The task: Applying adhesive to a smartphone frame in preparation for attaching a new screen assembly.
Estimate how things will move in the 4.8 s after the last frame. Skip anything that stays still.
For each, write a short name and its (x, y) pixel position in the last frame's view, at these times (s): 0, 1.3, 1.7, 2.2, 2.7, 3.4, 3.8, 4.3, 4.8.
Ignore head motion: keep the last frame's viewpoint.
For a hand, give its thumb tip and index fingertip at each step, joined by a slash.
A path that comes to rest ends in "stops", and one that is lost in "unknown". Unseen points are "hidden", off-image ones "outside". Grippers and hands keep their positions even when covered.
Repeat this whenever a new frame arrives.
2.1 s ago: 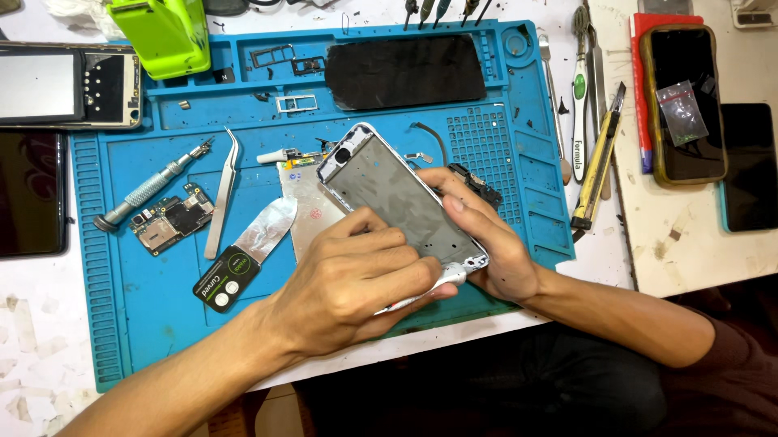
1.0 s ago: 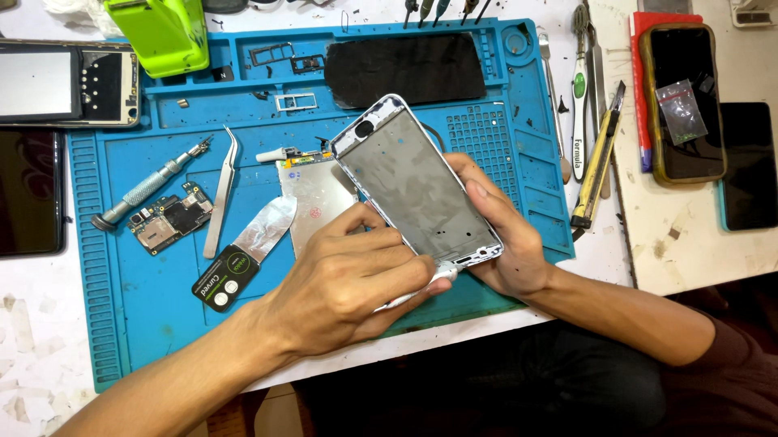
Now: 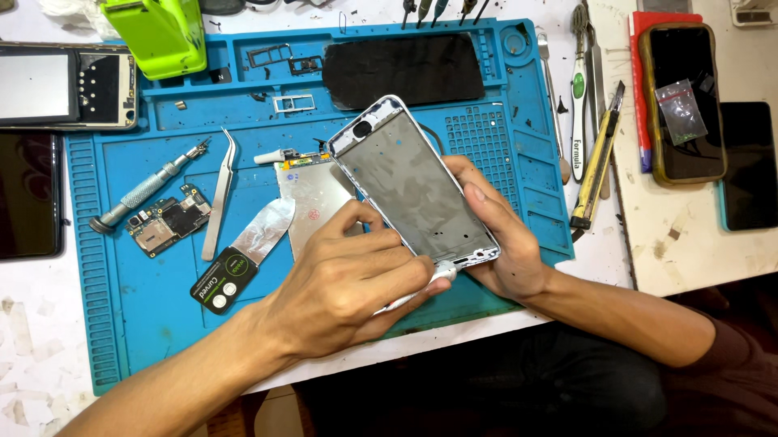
white smartphone frame: (413, 188) (420, 177) (421, 176) (425, 172) (444, 157) stops
B-7000 glue tube: (413, 289) (406, 290) (408, 290) (402, 292) (394, 288) (384, 275) (378, 269) (367, 259) (356, 248)
left hand: (448, 279)/(414, 281) (443, 273)/(404, 283) (446, 277)/(407, 284) (442, 275)/(404, 282) (431, 265)/(389, 284) (419, 245)/(375, 274) (413, 240)/(375, 267) (403, 230)/(374, 253) (388, 216)/(366, 241)
right hand: (470, 184)/(425, 174) (477, 172)/(431, 167) (476, 173)/(433, 165) (480, 170)/(435, 158) (505, 156)/(446, 122) stops

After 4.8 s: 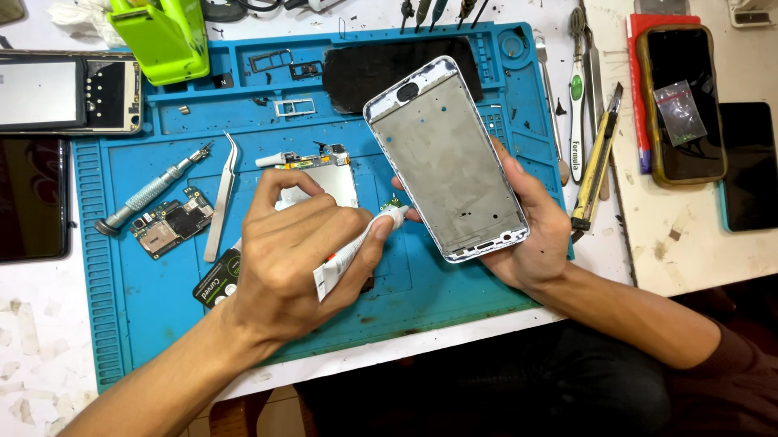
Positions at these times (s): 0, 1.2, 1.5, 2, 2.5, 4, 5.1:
white smartphone frame: (446, 160) (471, 218) (460, 266) stops
B-7000 glue tube: (354, 250) (255, 144) (294, 163) (333, 203) (351, 211) (532, 154) (474, 201)
white glue cap: (270, 160) (270, 160) (270, 160) (270, 160) (270, 160) hidden (303, 142)
left hand: (385, 218)/(363, 243) (276, 115)/(271, 123) (319, 145)/(310, 139) (369, 193)/(368, 186) (378, 204)/(378, 201) (302, 131)/(324, 127) (304, 150)/(312, 138)
right hand: (505, 156)/(444, 123) (518, 156)/(469, 180) (475, 224)/(452, 240) (457, 236)/(450, 209) (433, 233)/(421, 239) (546, 132)/(518, 122) (453, 213)/(448, 167)

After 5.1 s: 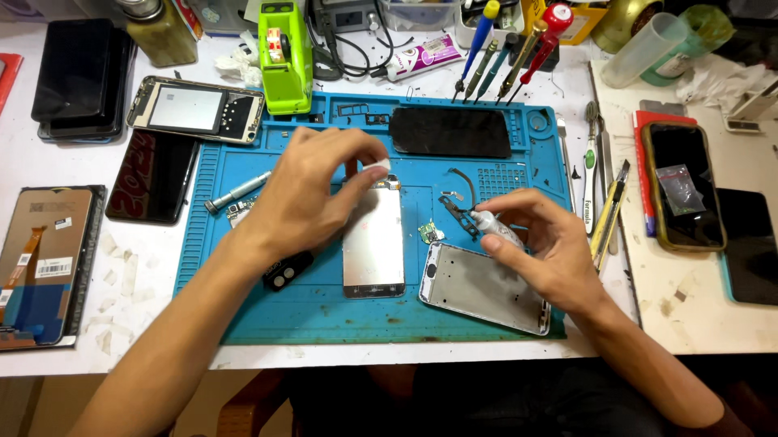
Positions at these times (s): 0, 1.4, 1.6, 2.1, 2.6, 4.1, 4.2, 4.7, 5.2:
B-7000 glue tube: (501, 231) (493, 238) (493, 238) (488, 239) (478, 245) (479, 246) (480, 246) (483, 246) (482, 254)
white glue cap: (378, 166) (433, 224) (434, 224) (435, 226) (433, 236) (438, 238) (439, 239) (442, 238) (450, 249)
left hand: (380, 171)/(387, 163) (435, 221)/(430, 219) (436, 222)/(429, 219) (438, 223)/(427, 223) (453, 256)/(448, 220) (443, 237)/(416, 242) (435, 229)/(416, 243) (441, 235)/(420, 243) (445, 238)/(424, 252)
right hand: (483, 238)/(483, 203) (470, 249)/(476, 220) (470, 249)/(476, 219) (462, 250)/(467, 223) (453, 256)/(461, 228) (452, 259)/(454, 231) (452, 259)/(454, 231) (457, 255)/(456, 232) (465, 251)/(453, 244)

